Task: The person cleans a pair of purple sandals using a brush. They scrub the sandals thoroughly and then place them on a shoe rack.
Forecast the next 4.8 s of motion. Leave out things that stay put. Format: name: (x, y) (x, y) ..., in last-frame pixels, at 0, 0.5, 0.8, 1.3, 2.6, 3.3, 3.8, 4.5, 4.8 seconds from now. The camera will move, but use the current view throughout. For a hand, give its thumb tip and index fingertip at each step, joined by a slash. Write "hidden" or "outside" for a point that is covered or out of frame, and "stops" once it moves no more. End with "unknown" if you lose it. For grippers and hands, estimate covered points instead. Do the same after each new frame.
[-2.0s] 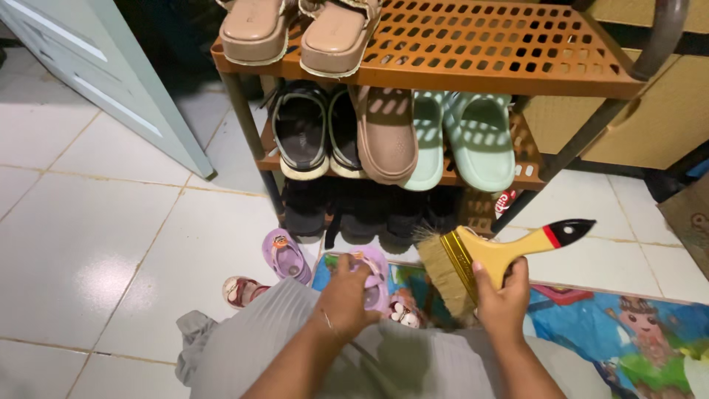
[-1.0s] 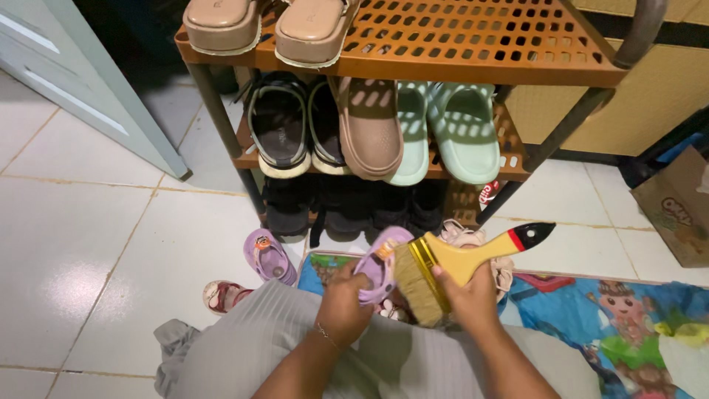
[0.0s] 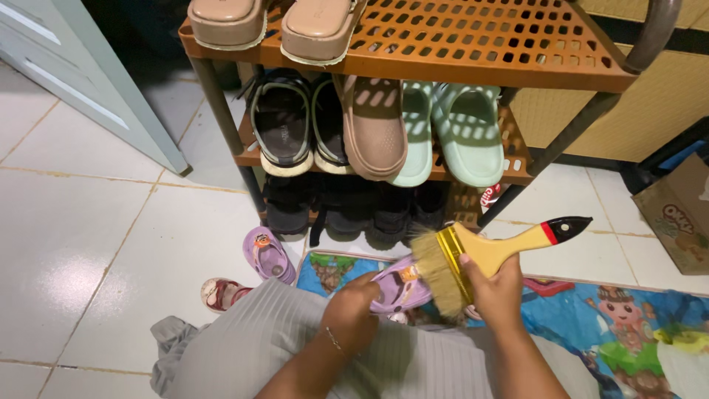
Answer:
small purple sandal: (401, 286) (394, 281) (382, 274) (397, 277) (392, 290) (403, 283) (396, 272) (398, 285) (393, 271)
wide yellow-handled brush: (483, 257) (486, 251) (464, 268) (507, 251) (465, 259) (507, 250) (486, 251) (492, 251) (482, 248)
left hand: (371, 314)/(379, 297) (388, 310)/(378, 291) (385, 299)/(376, 289) (381, 312)/(373, 294) (392, 313)/(381, 299) (392, 304)/(396, 297) (373, 309)/(374, 288) (362, 308)/(372, 296) (371, 309)/(367, 288)
right hand: (466, 255)/(489, 238) (469, 254)/(492, 238) (452, 274)/(471, 252) (487, 248)/(510, 232) (455, 262)/(471, 238) (491, 246)/(512, 230) (468, 251)/(491, 236) (469, 254)/(491, 239) (462, 248)/(486, 237)

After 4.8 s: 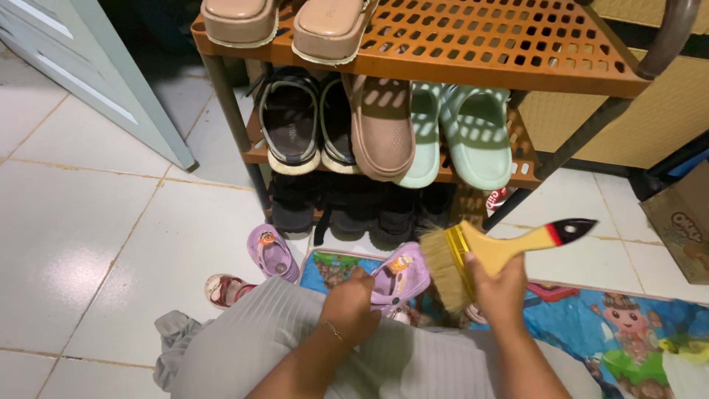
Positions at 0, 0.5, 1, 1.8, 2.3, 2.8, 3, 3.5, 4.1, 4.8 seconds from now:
small purple sandal: (399, 275) (398, 273) (398, 274) (394, 272) (371, 275) (364, 269) (367, 275) (381, 284) stops
wide yellow-handled brush: (490, 255) (496, 253) (493, 256) (470, 279) (509, 264) (499, 266) (491, 266) (460, 270) (451, 271) (438, 273)
left hand: (375, 313)/(372, 291) (373, 313)/(368, 294) (374, 314)/(371, 297) (374, 315)/(368, 295) (376, 288)/(369, 278) (363, 281)/(335, 261) (369, 291)/(337, 268) (401, 307)/(383, 287) (400, 307)/(384, 287) (398, 305)/(378, 281)
right hand: (469, 255)/(494, 244) (478, 252)/(502, 239) (473, 254)/(500, 244) (459, 282)/(475, 265) (494, 259)/(519, 244) (484, 261)/(498, 247) (477, 263)/(492, 248) (441, 272)/(455, 262) (436, 275)/(450, 252) (424, 277)/(436, 258)

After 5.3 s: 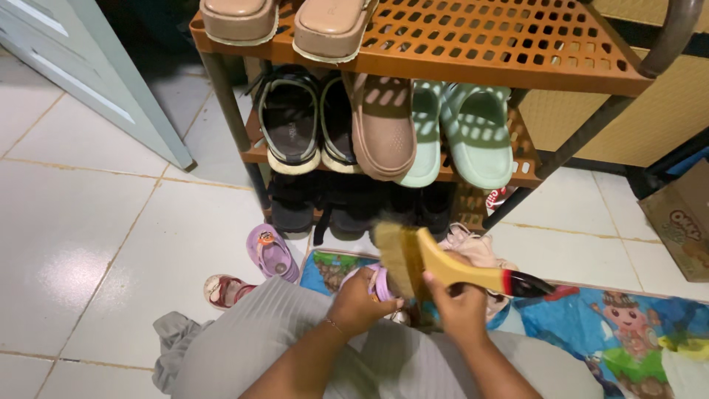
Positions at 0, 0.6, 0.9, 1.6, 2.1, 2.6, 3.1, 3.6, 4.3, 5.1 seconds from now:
small purple sandal: (380, 283) (373, 280) (373, 273) (378, 274) (382, 308) (376, 301) (388, 282) (395, 280) (373, 297) (400, 280)
wide yellow-handled brush: (445, 268) (444, 267) (482, 255) (476, 256) (449, 269) (459, 269) (475, 259) (483, 257) (449, 271) (479, 251)
left hand: (400, 303)/(381, 277) (397, 306)/(377, 273) (379, 306)/(383, 284) (389, 298)/(381, 274) (369, 269)/(380, 279) (375, 270)/(377, 281) (399, 303)/(376, 286) (398, 303)/(377, 284) (369, 262)/(376, 272) (402, 298)/(386, 282)
right hand: (429, 275)/(441, 254) (429, 274)/(440, 256) (473, 260)/(477, 248) (467, 257)/(468, 247) (443, 279)/(450, 265) (452, 277)/(458, 268) (459, 261)/(471, 248) (467, 260)/(481, 247) (437, 275)/(447, 264) (462, 254)/(477, 243)

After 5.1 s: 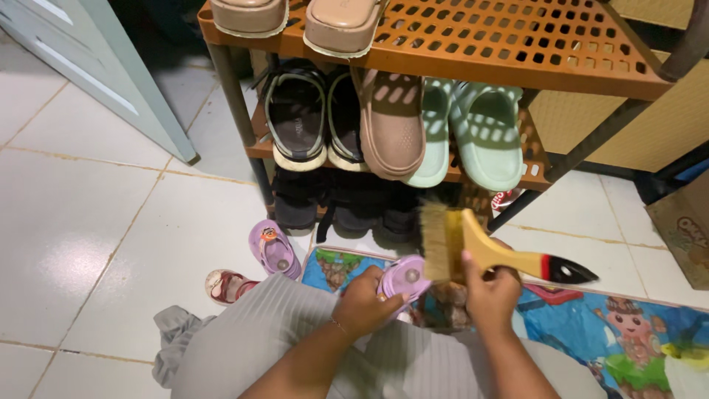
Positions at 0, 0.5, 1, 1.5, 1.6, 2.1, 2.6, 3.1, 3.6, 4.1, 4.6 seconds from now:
small purple sandal: (403, 279) (384, 272) (382, 287) (399, 286) (391, 303) (402, 289) (414, 340) (426, 307) (416, 294) (412, 293) (401, 284)
wide yellow-handled brush: (484, 252) (488, 252) (470, 264) (508, 257) (482, 260) (518, 254) (480, 258) (508, 259) (495, 256) (491, 251) (481, 254)
left hand: (405, 298)/(388, 281) (383, 290)/(392, 270) (370, 272)/(374, 238) (376, 291)/(400, 271) (381, 289)/(395, 269) (381, 292)/(393, 268) (408, 360)/(409, 320) (399, 328)/(420, 300) (399, 314)/(417, 299) (394, 314)/(413, 292) (393, 315)/(390, 265)
right hand: (467, 254)/(482, 243) (474, 256)/(483, 249) (467, 269)/(473, 262) (501, 260)/(506, 248) (471, 263)/(484, 248) (499, 252)/(514, 248) (466, 262)/(478, 252) (495, 255)/(506, 251) (478, 260)/(493, 246) (476, 256)/(489, 251) (468, 263)/(485, 249)

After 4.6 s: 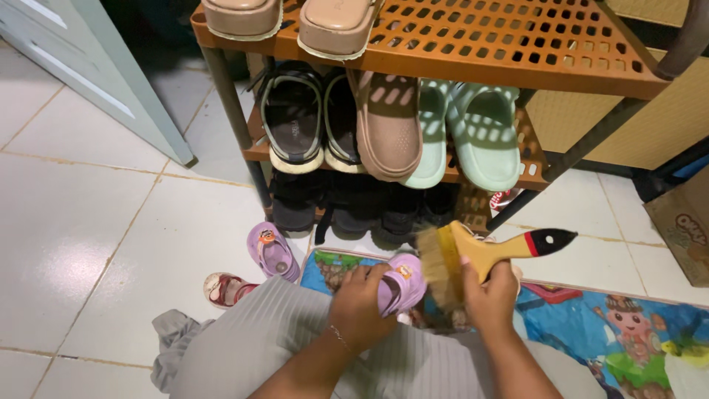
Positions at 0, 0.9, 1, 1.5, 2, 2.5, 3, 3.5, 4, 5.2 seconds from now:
small purple sandal: (400, 285) (388, 295) (383, 283) (359, 247) (369, 261) (371, 253) (382, 255) (360, 245) (385, 262) (398, 288)
wide yellow-handled brush: (480, 255) (471, 264) (483, 256) (430, 306) (477, 270) (469, 258) (479, 264) (457, 274) (452, 287) (495, 263)
left hand: (393, 316)/(388, 267) (400, 309)/(376, 277) (397, 288)/(367, 268) (355, 251)/(356, 246) (375, 269)/(377, 270) (373, 269)/(368, 271) (378, 277)/(372, 258) (374, 265)/(366, 253) (373, 267)/(373, 267) (384, 295)/(385, 284)
right hand: (467, 263)/(483, 249) (462, 266)/(472, 250) (472, 263)/(484, 253) (420, 314)/(419, 300) (460, 273)/(488, 263) (457, 262)/(464, 254) (464, 266)/(481, 250) (442, 286)/(463, 260) (434, 303)/(446, 272) (475, 263)/(494, 249)

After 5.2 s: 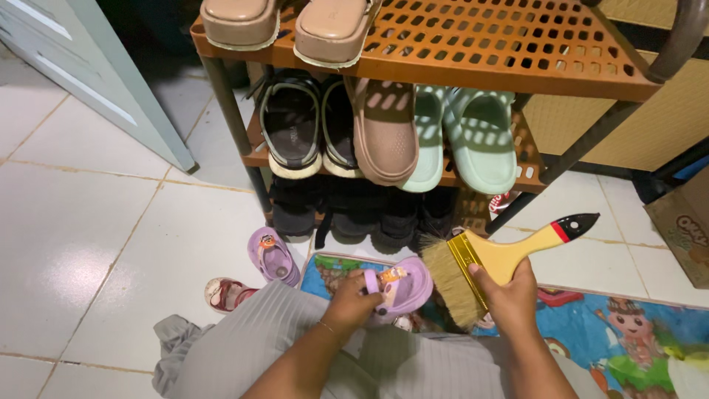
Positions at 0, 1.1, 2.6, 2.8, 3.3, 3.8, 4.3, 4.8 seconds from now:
small purple sandal: (398, 289) (376, 329) (390, 317) (385, 314) (369, 250) (369, 277) (365, 272) (374, 267)
wide yellow-handled brush: (494, 264) (492, 265) (493, 264) (488, 264) (482, 268) (501, 289) (494, 283) (461, 286)
left hand: (384, 296)/(385, 286) (378, 314)/(367, 307) (380, 287)/(386, 299) (373, 280)/(382, 287) (337, 250)/(355, 250) (332, 266)/(363, 260) (327, 257)/(358, 247) (358, 267)/(369, 260)
right hand: (474, 264)/(494, 250) (471, 266)/(491, 253) (474, 269)/(490, 249) (473, 269)/(481, 247) (460, 271)/(479, 260) (465, 282)/(492, 268) (462, 281)/(489, 266) (431, 283)/(444, 276)

